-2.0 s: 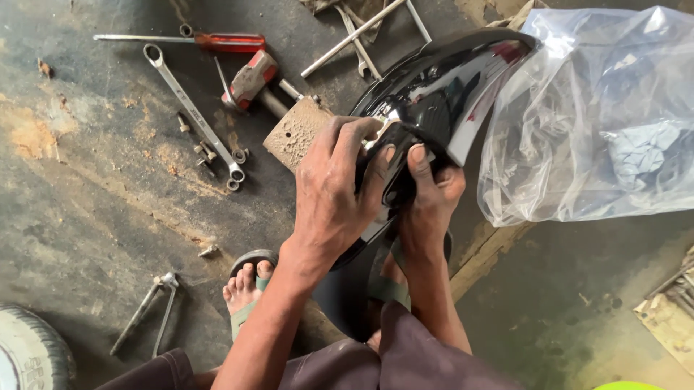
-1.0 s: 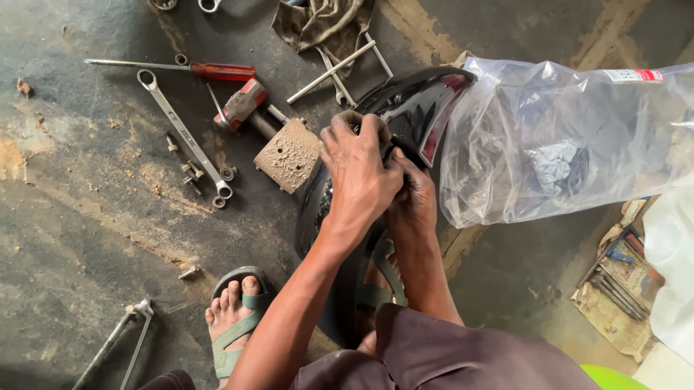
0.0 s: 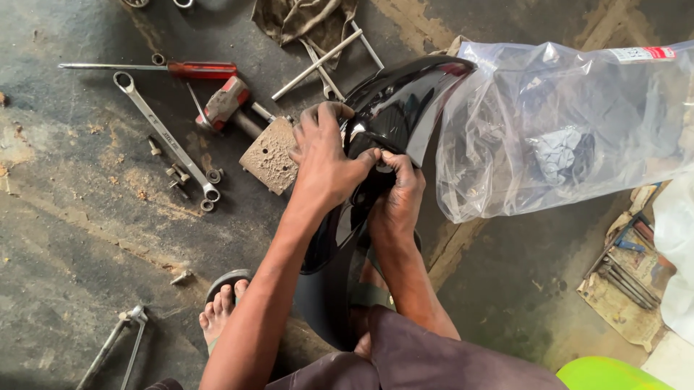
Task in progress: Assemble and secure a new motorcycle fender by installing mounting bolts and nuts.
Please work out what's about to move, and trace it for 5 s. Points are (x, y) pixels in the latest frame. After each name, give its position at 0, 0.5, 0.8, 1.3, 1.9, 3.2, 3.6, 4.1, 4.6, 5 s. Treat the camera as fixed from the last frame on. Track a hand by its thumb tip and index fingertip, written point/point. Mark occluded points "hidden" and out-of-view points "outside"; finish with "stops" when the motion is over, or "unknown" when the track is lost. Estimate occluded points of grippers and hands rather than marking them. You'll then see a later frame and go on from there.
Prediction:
glossy black motorcycle fender: (367, 163) (364, 162) (361, 161) (360, 158) (351, 166) (350, 177) (350, 177) (350, 177) (350, 177) (354, 160)
flanged metal bushing: (214, 175) (214, 175) (214, 175) (214, 175) (214, 175) (214, 175) (207, 186) (192, 210) (370, 174) (355, 191)
flanged metal bushing: (383, 163) (381, 151) (380, 153) (376, 153) stops
left hand: (377, 157)/(343, 113) (375, 150)/(339, 102) (371, 153)/(343, 102) (370, 151)/(347, 100) (268, 92)/(243, 75) (117, 245)/(108, 245) (107, 253)/(95, 254) (98, 196)/(107, 185) (225, 155)/(221, 146) (327, 198)/(290, 145)
right hand: (393, 154)/(383, 152) (400, 153)/(384, 141) (390, 149)/(383, 140) (387, 146)/(383, 139) (407, 162)/(401, 144) (340, 155)/(327, 123) (232, 180)/(201, 173) (198, 212)/(190, 197) (372, 198)/(370, 169) (356, 206)/(361, 186)

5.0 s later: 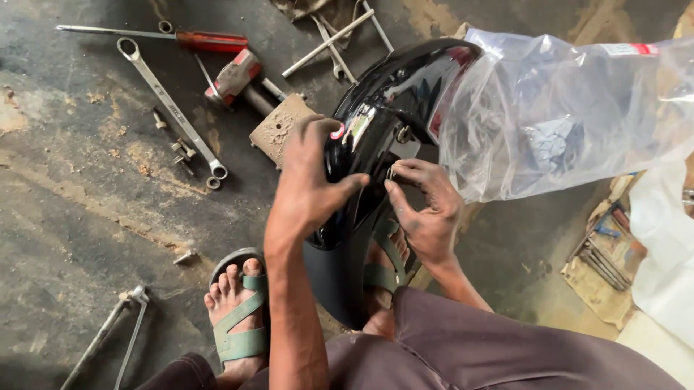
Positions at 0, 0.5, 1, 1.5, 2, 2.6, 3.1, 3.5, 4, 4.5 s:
flanged metal bushing: (393, 172) (386, 172) (380, 173) (380, 171) (379, 169) (377, 169) (379, 171) (380, 175) (386, 173) (385, 175)
left hand: (365, 177)/(331, 124) (370, 187)/(339, 123) (369, 188)/(339, 122) (370, 192)/(336, 124) stops
right hand: (391, 186)/(399, 168) (387, 187)/(387, 171) (383, 186)/(383, 170) (381, 184)/(389, 173) (381, 182)/(393, 166) (374, 182)/(386, 173) (385, 178)/(386, 178) (383, 191)/(380, 184) (387, 189)/(392, 188) (386, 191)/(399, 178)

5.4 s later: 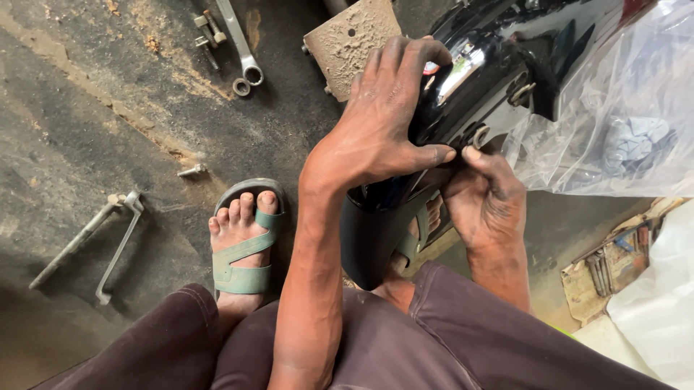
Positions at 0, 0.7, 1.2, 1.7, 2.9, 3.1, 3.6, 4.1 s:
glossy black motorcycle fender: (466, 95) (465, 99) (465, 101) (461, 96) (460, 95) (454, 95) (454, 97) (452, 105)
flanged metal bushing: (480, 136) (481, 133) (483, 137) (477, 132) (474, 135) (471, 135) (468, 139) (451, 149)
left hand: (448, 156)/(443, 57) (452, 155)/(445, 55) (452, 157)/(442, 58) (445, 156)/(433, 58) (441, 155)/(430, 55) (439, 155)/(426, 57) (435, 156)/(425, 58) (428, 163)/(428, 64)
right hand: (474, 151)/(473, 133) (475, 144)/(466, 128) (473, 153)/(468, 131) (473, 145)/(464, 133) (475, 138)/(477, 130) (471, 145)/(468, 134) (465, 147)/(464, 138) (458, 156)/(459, 129)

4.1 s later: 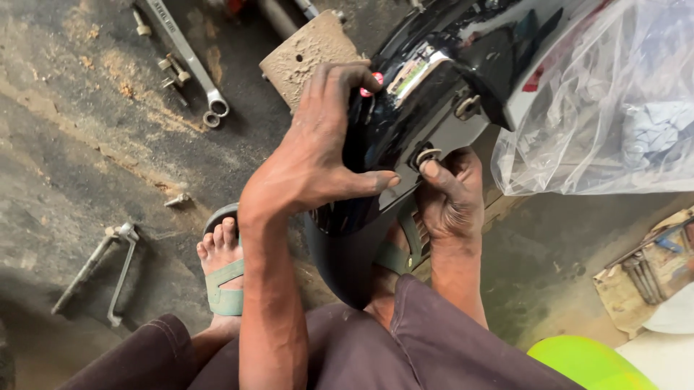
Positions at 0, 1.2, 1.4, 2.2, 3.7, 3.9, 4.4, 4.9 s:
glossy black motorcycle fender: (418, 114) (421, 110) (423, 110) (427, 113) (412, 121) (418, 113) (434, 117) (435, 109)
left hand: (391, 180)/(373, 79) (390, 186)/(373, 83) (388, 185)/(372, 83) (392, 190)/(371, 86) (384, 183)/(361, 77) (389, 185)/(368, 81) (427, 180)/(399, 61) (422, 172)/(386, 63)
right hand: (434, 167)/(440, 135) (442, 165)/(443, 124) (427, 167)/(437, 128) (447, 180)/(463, 129) (422, 169)/(422, 156) (418, 191)/(443, 164) (424, 178)/(451, 166) (422, 178)/(420, 159)

